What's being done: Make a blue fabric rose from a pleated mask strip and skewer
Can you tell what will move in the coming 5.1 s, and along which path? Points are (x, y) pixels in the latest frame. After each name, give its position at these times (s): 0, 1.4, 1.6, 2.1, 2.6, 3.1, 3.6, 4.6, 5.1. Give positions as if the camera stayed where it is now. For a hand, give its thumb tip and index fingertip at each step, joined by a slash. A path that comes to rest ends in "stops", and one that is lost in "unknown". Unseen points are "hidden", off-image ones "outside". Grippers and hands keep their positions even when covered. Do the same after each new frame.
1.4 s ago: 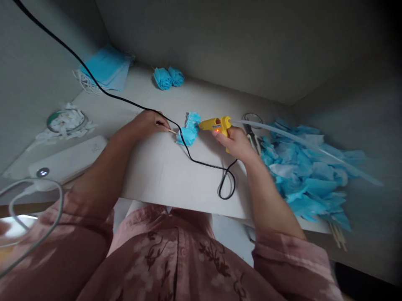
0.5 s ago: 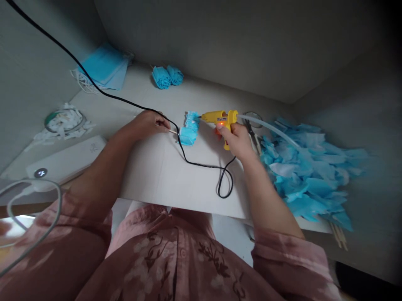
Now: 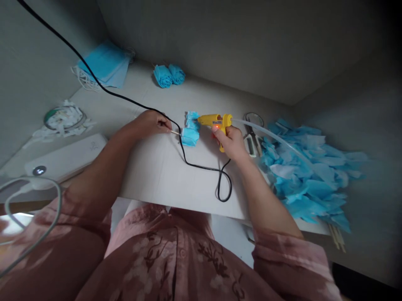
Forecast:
yellow hot glue gun: (217, 122) (216, 122) (218, 122) (218, 123) (224, 122) (229, 117) stops
right hand: (211, 124)/(214, 139) (208, 126)/(218, 138) (210, 126)/(219, 138) (211, 128)/(220, 139) (216, 124)/(220, 135) (224, 116)/(218, 129) (227, 117)/(223, 129) (225, 120)/(224, 132) (229, 117)/(222, 129)

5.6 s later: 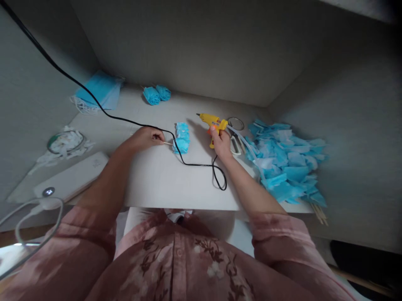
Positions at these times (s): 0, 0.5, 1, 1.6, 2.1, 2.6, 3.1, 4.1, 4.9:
left hand: (165, 143)/(163, 144) (165, 141)/(164, 143) (167, 138)/(166, 142) (164, 137)/(164, 142) (162, 138)/(165, 139) (165, 138)/(165, 141) (166, 137)/(165, 140) (166, 134)/(168, 136) (165, 133)/(167, 134)

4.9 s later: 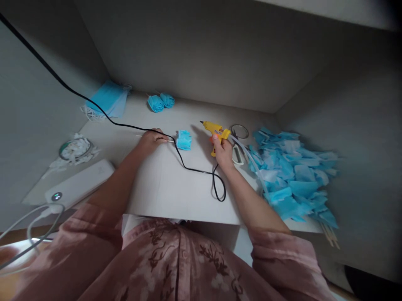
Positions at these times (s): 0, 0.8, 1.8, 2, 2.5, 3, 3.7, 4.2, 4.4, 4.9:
yellow hot glue gun: (217, 132) (217, 131) (211, 134) (212, 134) (211, 133) (205, 133) (208, 141) (203, 144) stops
blue pleated mask strip rolled on a skewer: (184, 141) (182, 151) stops
left hand: (167, 140)/(169, 141) (168, 145)/(166, 148) (168, 147)/(168, 144) (167, 141)/(168, 138) (171, 135)/(175, 128) (180, 138)/(181, 141) stops
right hand: (215, 133)/(210, 142) (214, 135)/(209, 141) (208, 137)/(206, 145) (208, 138)/(205, 144) (206, 137)/(205, 144) (200, 138)/(199, 145) (204, 144)/(203, 153) (198, 149)/(200, 157) (195, 150)/(198, 154) (195, 149)/(197, 151)

